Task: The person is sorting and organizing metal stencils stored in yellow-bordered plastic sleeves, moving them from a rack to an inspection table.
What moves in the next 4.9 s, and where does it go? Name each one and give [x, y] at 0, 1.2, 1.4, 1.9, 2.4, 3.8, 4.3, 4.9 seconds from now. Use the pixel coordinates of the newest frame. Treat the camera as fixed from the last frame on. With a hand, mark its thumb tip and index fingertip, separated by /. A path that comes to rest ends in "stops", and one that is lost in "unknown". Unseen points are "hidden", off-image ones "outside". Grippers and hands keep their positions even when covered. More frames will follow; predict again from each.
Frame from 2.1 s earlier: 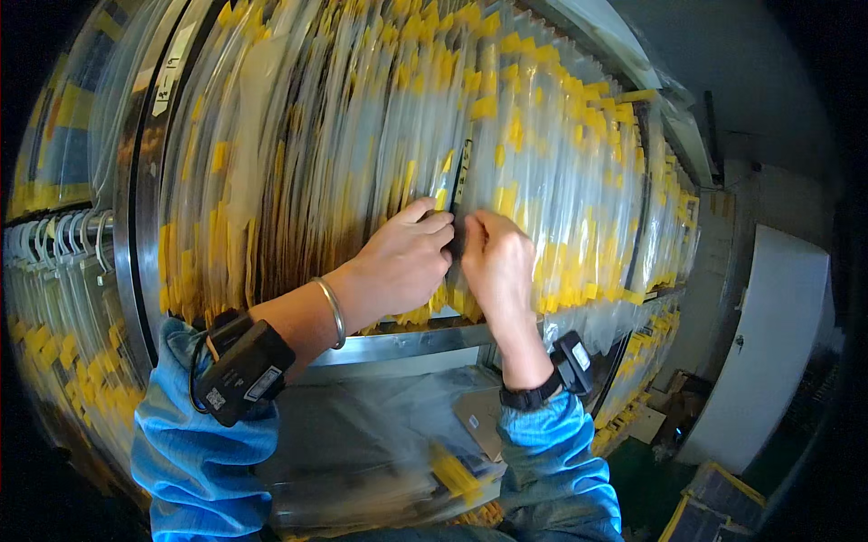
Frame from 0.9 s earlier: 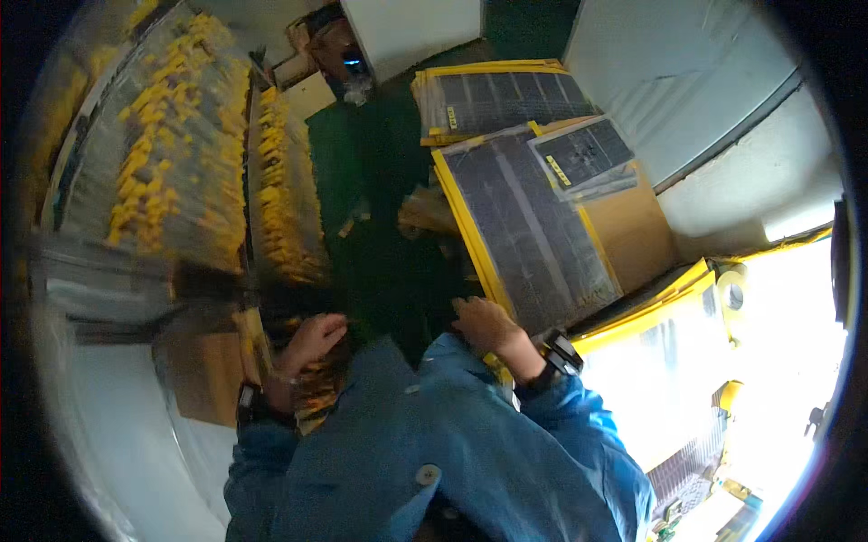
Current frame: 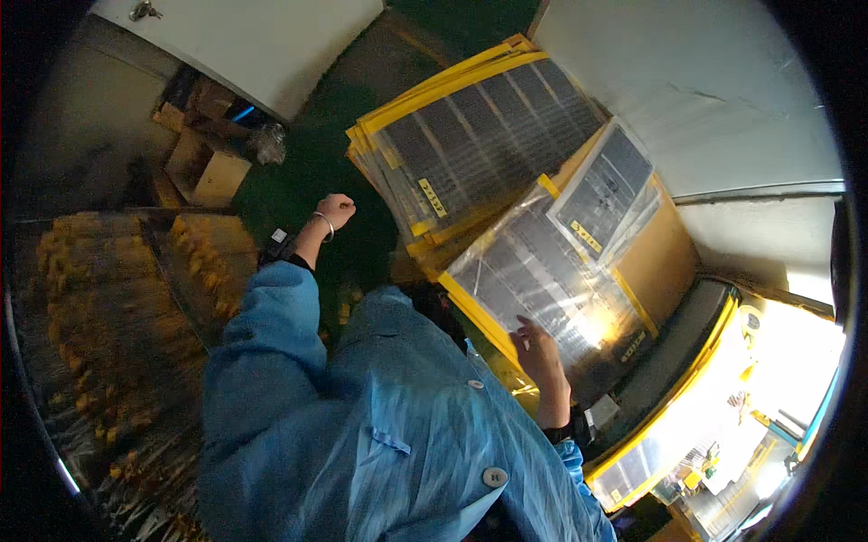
bunch of dark striped stencils in yellow-bordered sleeves: [481, 142] [499, 129] [536, 117] [556, 144] [544, 132] [486, 144] [512, 118] [507, 107]
left hand: [355, 208]/[353, 206] [419, 88]/[413, 105] [388, 101]/[387, 108] [394, 128]/[394, 120] [412, 118]/[403, 127] [374, 136]/[373, 131] [396, 116]/[392, 128] [450, 67]/[466, 86]
right hand: [516, 341]/[520, 324] [455, 164]/[442, 156] [486, 160]/[488, 144] [511, 156]/[508, 143] [506, 155]/[504, 142] [421, 158]/[421, 157] [481, 147]/[476, 141] [464, 138]/[454, 138]

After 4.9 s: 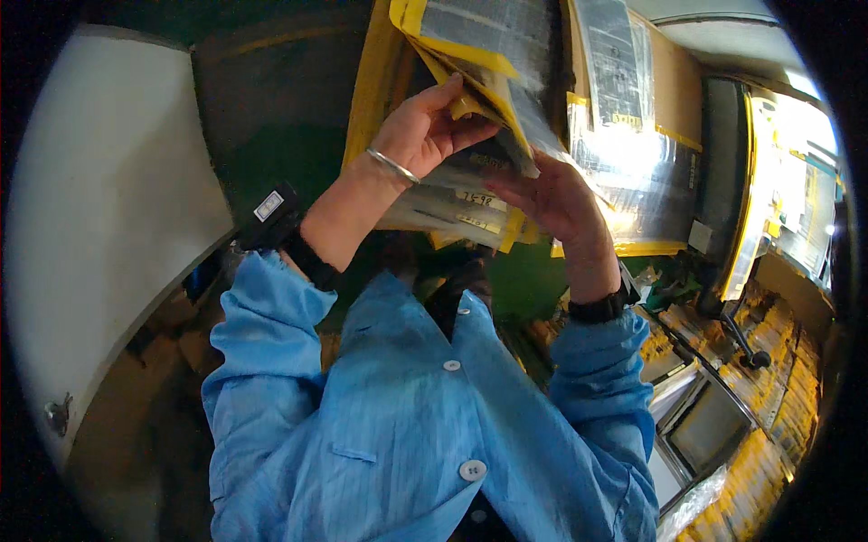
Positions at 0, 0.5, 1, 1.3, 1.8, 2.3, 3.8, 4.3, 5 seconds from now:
bunch of dark striped stencils in yellow-bordered sleeves: [486, 47] [500, 32] [493, 31] [496, 36] [495, 39] [491, 49] [493, 47] [481, 49] [482, 82]
left hand: [453, 76]/[481, 81] [374, 157]/[366, 159] [401, 149]/[388, 150] [403, 144]/[389, 152] [476, 87]/[494, 86] [401, 139]/[396, 137] [367, 157]/[357, 154] [379, 158]/[367, 160] [411, 135]/[429, 134]
right hand: [532, 154]/[511, 153] [593, 114]/[566, 105] [582, 115]/[557, 110] [575, 118]/[552, 111] [552, 138]/[523, 132] [544, 134]/[531, 125] [534, 138]/[526, 130] [537, 133]/[534, 126] [484, 166]/[477, 163]

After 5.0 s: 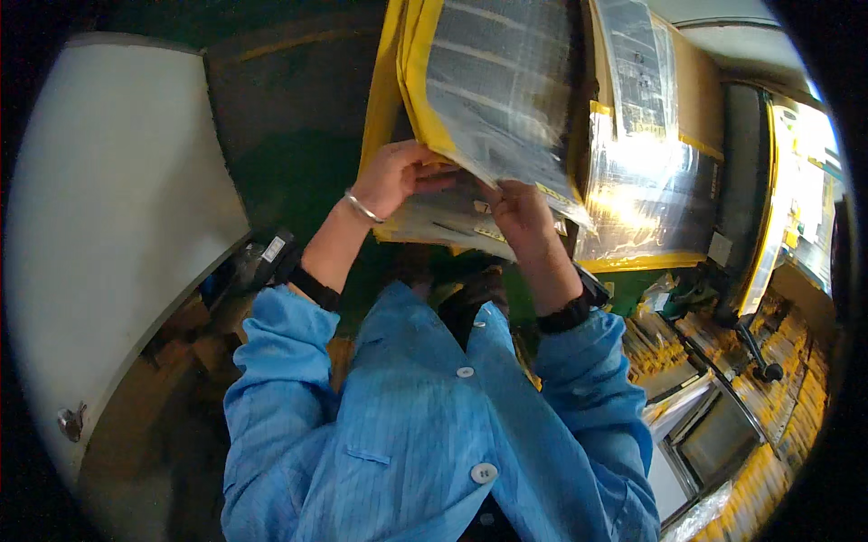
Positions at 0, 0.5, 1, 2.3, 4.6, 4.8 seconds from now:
bunch of dark striped stencils in yellow-bordered sleeves: [499, 88] [493, 93] [500, 71] [450, 139] hidden hidden
left hand: [424, 146]/[443, 144] [371, 197]/[358, 195] [405, 173]/[400, 175] [388, 265]/[394, 249] [362, 187]/[349, 180] [358, 183]/[346, 181]
right hand: [502, 177]/[495, 173] [488, 229]/[489, 234] [481, 202]/[476, 198] [501, 259]/[501, 256] [536, 299]/[533, 290] [520, 255]/[518, 253]

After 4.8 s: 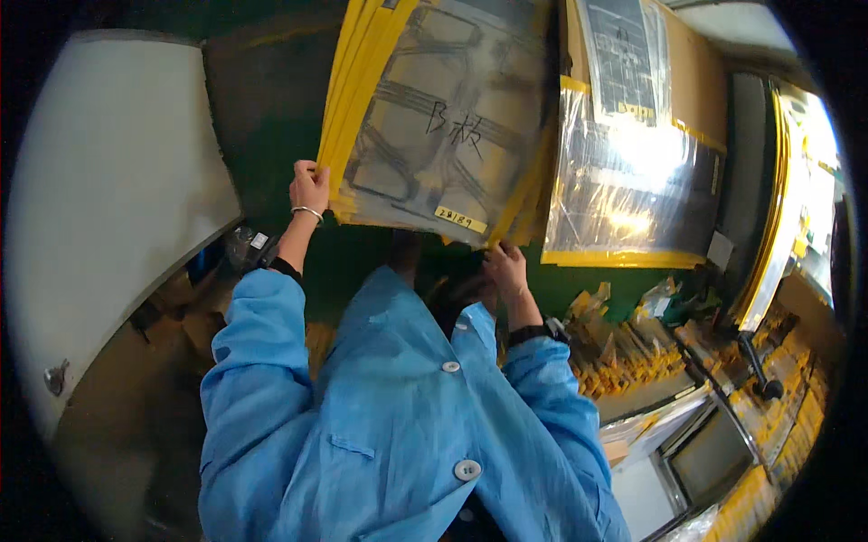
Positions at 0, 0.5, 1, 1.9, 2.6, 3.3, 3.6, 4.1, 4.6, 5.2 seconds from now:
clear yellow-bordered stencil sleeve marked B: [445, 119] [449, 121] [452, 121] [439, 75] [312, 203] [323, 306] [323, 322] [318, 331] [338, 300] [344, 262]
left hand: [327, 169]/[316, 167] [343, 172]/[333, 183] [352, 174]/[355, 176] [310, 133]/[330, 137] [299, 307]/[304, 302] [399, 361]/[401, 353] [489, 328]/[490, 315] [481, 344]/[482, 332] [501, 335]/[505, 326] [425, 320]/[424, 320]
right hand: [493, 247]/[492, 244] [496, 245]/[497, 244] [497, 240]/[494, 240] [533, 186]/[534, 176] [414, 199]/[406, 186] [358, 268]/[347, 259] [345, 284]/[335, 277] [336, 289]/[328, 285] [359, 257]/[350, 253] [371, 215]/[360, 210]

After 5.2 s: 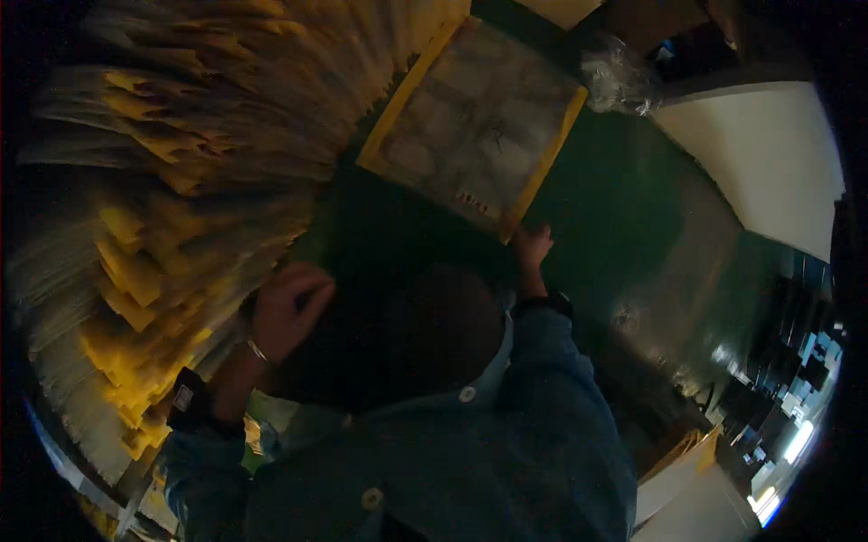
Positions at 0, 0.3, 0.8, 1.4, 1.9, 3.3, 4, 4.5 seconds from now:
clear yellow-bordered stencil sleeve marked B: [472, 125] [465, 154] stops
bunch of plastic stencil sleeves with yellow corners and hangers: hidden hidden [163, 73] [202, 38] [198, 35] hidden [206, 23] [209, 31]
left hand: [323, 291]/[321, 284] [326, 275]/[323, 263] [328, 228]/[322, 210] [272, 215]/[256, 185] [286, 205]/[291, 148] [264, 199]/[262, 162] [273, 216]/[264, 171] [272, 203]/[269, 161]
right hand: [514, 222]/[530, 212] [505, 111]/[513, 93] [226, 159]/[203, 157] [257, 55]/[240, 46] [248, 83]/[211, 41] [244, 56]/[211, 37] [254, 81]/[234, 38] [266, 90]/[253, 80]

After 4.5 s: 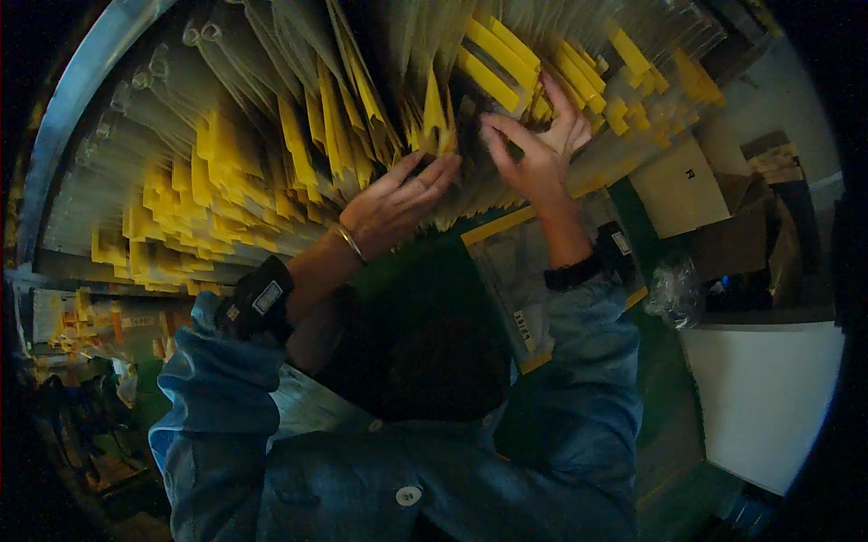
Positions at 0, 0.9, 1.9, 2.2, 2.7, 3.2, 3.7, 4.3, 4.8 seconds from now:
left hand: [420, 200]/[445, 173] [429, 205]/[446, 179] [430, 195]/[428, 177] [438, 200]/[471, 178] [422, 199]/[441, 173] [437, 203]/[458, 169] [438, 210]/[468, 179] [428, 210]/[444, 184] [420, 211]/[431, 188]
right hand: [493, 132]/[494, 120] [509, 131]/[511, 117] [503, 146]/[494, 142] [497, 162]/[492, 121] [506, 157]/[498, 147] [505, 156]/[499, 149] [505, 155]/[493, 131] [506, 149]/[500, 124] [515, 141]/[505, 122]

